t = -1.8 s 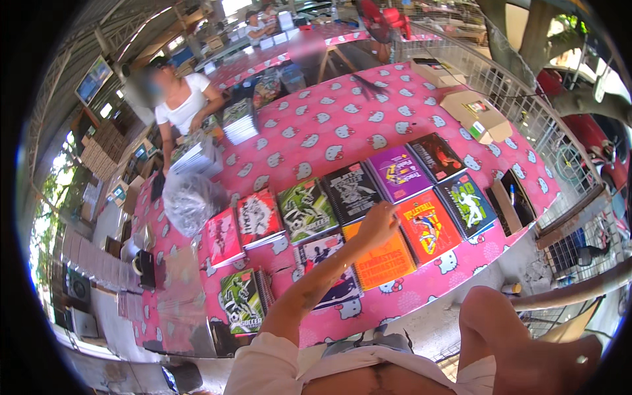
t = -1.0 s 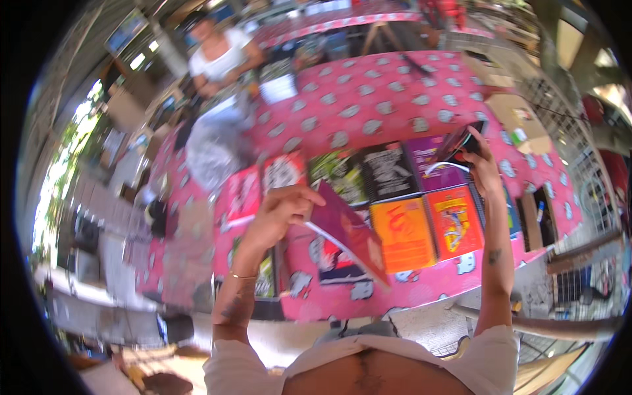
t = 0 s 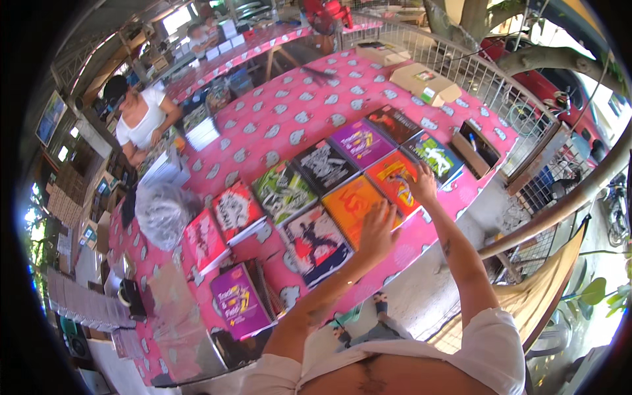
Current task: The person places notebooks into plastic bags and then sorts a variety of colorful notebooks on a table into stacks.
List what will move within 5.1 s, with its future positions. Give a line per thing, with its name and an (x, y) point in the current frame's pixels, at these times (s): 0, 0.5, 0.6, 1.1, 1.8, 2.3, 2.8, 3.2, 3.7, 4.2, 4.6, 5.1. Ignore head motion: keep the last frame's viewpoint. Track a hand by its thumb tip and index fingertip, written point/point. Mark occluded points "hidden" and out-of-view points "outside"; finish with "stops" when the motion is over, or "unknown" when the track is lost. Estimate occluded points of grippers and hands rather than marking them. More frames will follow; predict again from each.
orange volleyball notebook: (398, 182) (292, 188) (211, 240) (238, 304) (223, 318) hidden hidden hidden hidden hidden hidden hidden
blue and green badminton notebook: (434, 156) (411, 142) (376, 162) (248, 300) (248, 300) hidden hidden hidden hidden hidden hidden hidden
orange gymnastics notebook: (354, 207) (354, 207) (354, 207) (354, 207) (259, 245) (277, 286) hidden hidden hidden hidden hidden hidden
white and navy karate notebook: (316, 243) (316, 243) (316, 243) (316, 243) (157, 301) (202, 320) (202, 320) hidden hidden hidden hidden hidden
pink tennis notebook: (205, 240) (205, 240) (205, 240) (205, 240) (205, 240) (205, 240) (160, 259) (240, 317) (238, 312) hidden hidden hidden
red baseball notebook: (237, 210) (237, 210) (237, 210) (237, 210) (237, 210) (237, 210) (256, 296) (259, 299) (259, 299) hidden hidden hidden
green soccer notebook: (283, 192) (283, 192) (283, 192) (283, 192) (283, 192) (283, 192) (283, 192) (283, 192) (220, 225) (237, 313) (236, 298) (234, 301)
black jiu-jitsu notebook: (325, 165) (325, 165) (325, 165) (325, 165) (325, 165) (325, 165) (325, 165) (325, 165) (288, 168) (271, 299) (257, 279) hidden
left hand: (400, 225)/(393, 207) (238, 232)/(232, 208) (175, 294)/(168, 271) (273, 329)/(254, 309) (173, 333)/(167, 321) (203, 264)/(198, 249) (170, 317)/(169, 310) (242, 270)/(234, 259) (204, 235)/(194, 229) (236, 331)/(213, 319) (227, 300)/(216, 287) (205, 300)/(209, 298)
right hand: (409, 175)/(415, 163) (430, 152)/(430, 144) (386, 186)/(383, 173) (314, 235)/(304, 224) (290, 253)/(269, 241) (241, 230)/(225, 223) (253, 268)/(243, 269) (316, 185)/(321, 170) (303, 192)/(302, 178) (275, 285)/(269, 263) (251, 295)/(260, 274) (218, 262)/(227, 261)

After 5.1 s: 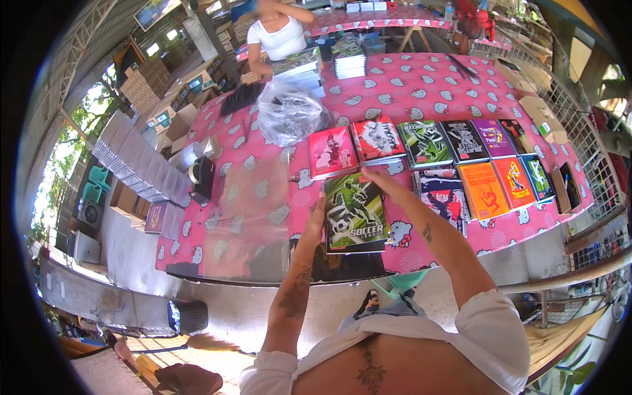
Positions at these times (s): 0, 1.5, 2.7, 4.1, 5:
green soccer notebook: (354, 210) (377, 195) hidden hidden hidden
purple track and field notebook: (493, 137) (493, 137) (370, 198) hidden hidden
orange volleyball notebook: (515, 182) (515, 182) (515, 182) (343, 220) (371, 233)
blue and green badminton notebook: (537, 177) (537, 177) (537, 177) (389, 205) hidden
orange gymnastics notebook: (484, 190) (484, 190) (484, 190) (484, 190) (380, 182)
white and navy karate notebook: (444, 202) (444, 202) (444, 202) (444, 202) (329, 204)
left hand: (323, 196)/(318, 200) (479, 160)/(472, 144) (349, 211)/(335, 193) (373, 182)/(366, 178) (342, 148)/(333, 146)
right hand: (363, 168)/(360, 175) (484, 155)/(492, 145) (404, 205)/(393, 195) (386, 207)/(392, 188) (403, 185)/(405, 157)

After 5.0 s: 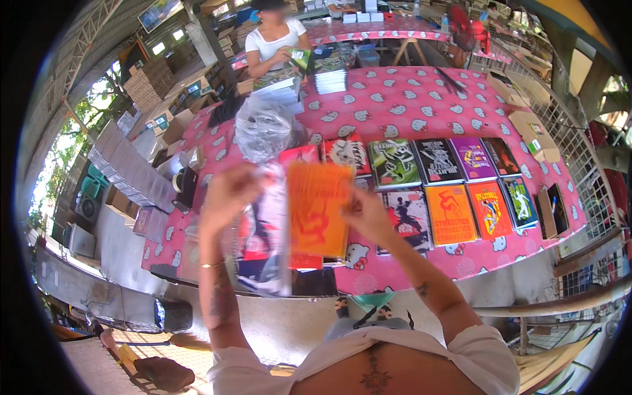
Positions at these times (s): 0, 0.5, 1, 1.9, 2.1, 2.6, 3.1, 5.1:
orange gymnastics notebook: (319, 209) (328, 230) hidden hidden hidden hidden hidden hidden
white and navy karate notebook: (263, 232) (299, 241) (299, 241) hidden hidden hidden hidden hidden
pink tennis notebook: (299, 156) (299, 156) (261, 153) (293, 224) (293, 224) (293, 224) hidden hidden
red baseball notebook: (347, 155) (329, 157) (303, 223) (328, 221) (328, 221) (328, 221) hidden hidden
green soccer notebook: (395, 163) (395, 163) (395, 163) (388, 166) (377, 120) (167, 255) (292, 233) (314, 216)
black jiu-jitsu notebook: (438, 160) (438, 160) (438, 160) (438, 160) (438, 160) (435, 158) (329, 226) hidden
purple track and field notebook: (473, 159) (473, 159) (473, 159) (473, 159) (473, 159) (473, 159) (473, 159) (228, 156)
black and red notebook: (501, 156) (501, 156) (501, 156) (501, 156) (501, 156) (501, 156) (501, 156) (407, 149)
left hand: (266, 182)/(263, 178) (267, 192)/(265, 191) (245, 162)/(242, 165) (373, 176)/(363, 175) (362, 127)/(358, 122) (127, 200)/(121, 179) (299, 204)/(288, 177) (219, 153)/(208, 138)
right hand: (340, 213)/(344, 184) (352, 173)/(344, 166) (320, 250)/(314, 236) (434, 178)/(452, 151) (439, 178)/(457, 148) (450, 156)/(448, 149) (332, 238)/(335, 213) (429, 166)/(446, 133)

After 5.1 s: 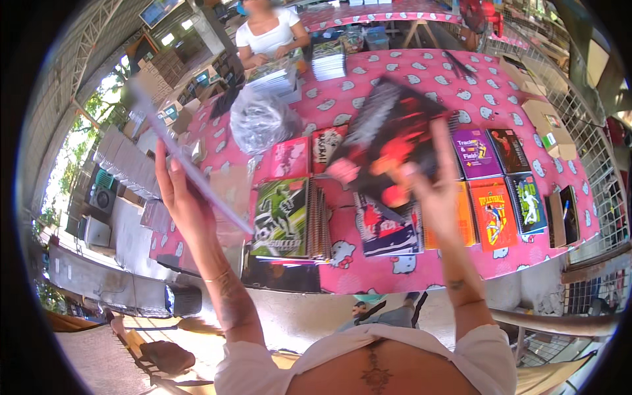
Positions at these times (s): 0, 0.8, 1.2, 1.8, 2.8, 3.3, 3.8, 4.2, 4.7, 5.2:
purple track and field notebook: (190, 163) (303, 218) (303, 218) hidden hidden hidden hidden hidden hidden hidden
black and red notebook: (387, 146) (311, 207) hidden hidden hidden hidden hidden hidden hidden hidden
orange volleyball notebook: (493, 212) (493, 212) (430, 145) (273, 219) hidden hidden hidden hidden hidden hidden
blue and green badminton notebook: (527, 203) (527, 203) (535, 189) (304, 219) hidden hidden hidden hidden hidden hidden
white and navy karate notebook: (385, 227) (385, 227) (385, 227) (385, 227) (268, 218) (302, 226) hidden hidden hidden hidden
pink tennis notebook: (288, 159) (288, 159) (288, 159) (288, 159) (288, 159) (288, 159) (258, 206) (274, 210) (274, 210) hidden
red baseball notebook: (329, 147) (329, 147) (329, 147) (329, 147) (329, 147) (325, 132) (312, 213) (312, 213) (312, 213) hidden
green soccer notebook: (389, 156) (389, 156) (389, 156) (389, 156) (389, 156) (389, 156) (389, 156) (389, 156) (369, 126) (263, 211)
black jiu-jitsu notebook: (439, 154) (439, 154) (439, 154) (439, 154) (439, 154) (439, 154) (439, 154) (439, 154) (450, 106) (299, 208)
left hand: (184, 160)/(178, 144) (494, 251)/(503, 233) (390, 193)/(386, 167) (287, 258)/(275, 230) (245, 245)/(246, 228) (277, 185)/(280, 173) (247, 242)/(249, 224) (385, 199)/(378, 185) (352, 153)/(339, 142) (241, 233)/(235, 217)
right hand: (413, 167)/(439, 127) (523, 201)/(531, 190) (535, 202)/(542, 183) (364, 201)/(352, 188) (341, 191)/(325, 180) (342, 134)/(343, 129) (323, 179)/(304, 173) (418, 160)/(429, 147) (457, 126)/(459, 109) (330, 214)/(306, 206)

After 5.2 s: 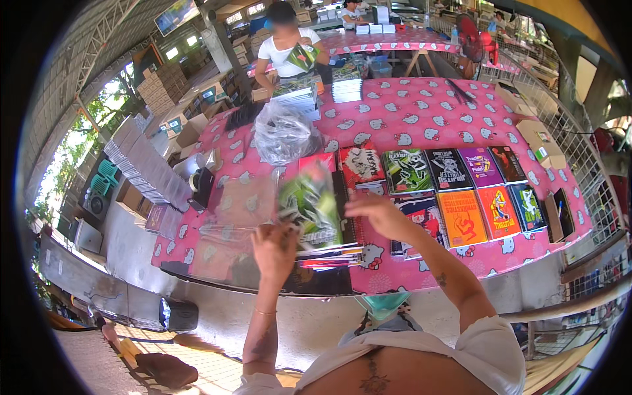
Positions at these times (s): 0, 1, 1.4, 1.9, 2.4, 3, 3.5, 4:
green soccer notebook: (310, 208) (337, 196) (337, 196) (337, 196) hidden hidden hidden hidden
purple track and field notebook: (481, 166) (481, 166) (445, 172) (403, 128) (311, 200) (319, 199) (319, 199) hidden
black and red notebook: (509, 164) (509, 164) (509, 164) (496, 125) (351, 195) (351, 195) (351, 195) hidden
orange volleyball notebook: (499, 210) (499, 210) (499, 210) (499, 210) (499, 210) (499, 210) (317, 251) (275, 192)
blue and green badminton notebook: (527, 206) (527, 206) (527, 206) (527, 206) (527, 206) (527, 206) (528, 170) (336, 198)
left hand: (285, 230)/(279, 215) (300, 172)/(289, 161) (447, 181)/(433, 165) (389, 155)/(373, 135) (293, 205)/(272, 193) (496, 239)/(504, 223) (237, 235)/(232, 198) (288, 131)/(286, 128)
right hand: (371, 213)/(351, 205) (440, 173)/(451, 158) (484, 167)/(491, 157) (501, 142)/(500, 138) (382, 196)/(369, 186) (509, 210)/(516, 198) (531, 179)/(544, 159) (350, 186)/(364, 158)

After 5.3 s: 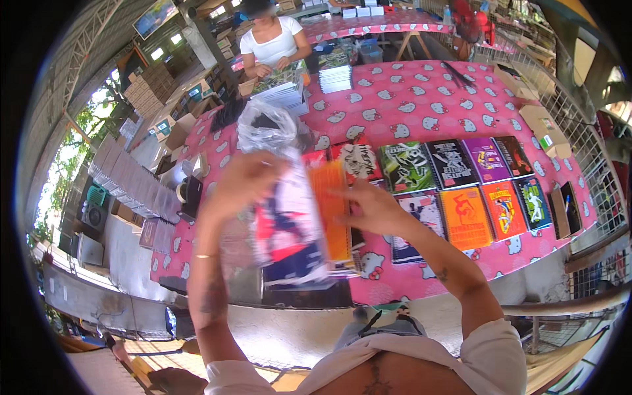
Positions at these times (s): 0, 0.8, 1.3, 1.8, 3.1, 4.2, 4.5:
pink tennis notebook: (315, 158) (203, 166) (303, 217) (280, 221) hidden hidden hidden
red baseball notebook: (357, 162) (311, 144) (347, 200) (347, 200) hidden hidden hidden
green soccer notebook: (407, 166) (407, 166) (407, 166) (409, 164) (312, 209) (291, 210) hidden
black jiu-jitsu notebook: (452, 163) (452, 163) (452, 163) (459, 155) (361, 204) hidden hidden
purple track and field notebook: (487, 159) (487, 159) (487, 159) (487, 159) (487, 159) (465, 175) (463, 171)
left hand: (281, 181)/(279, 175) (179, 176)/(174, 172) (325, 202)/(311, 162) (396, 171)/(384, 170) (280, 197)/(271, 176) (459, 176)/(461, 156) (450, 163)/(448, 150)
right hand: (347, 211)/(341, 182) (346, 211)/(340, 188) (458, 166)/(469, 154) (466, 155)/(477, 137) (338, 163)/(340, 155) (483, 170)/(483, 160) (522, 161)/(528, 156)

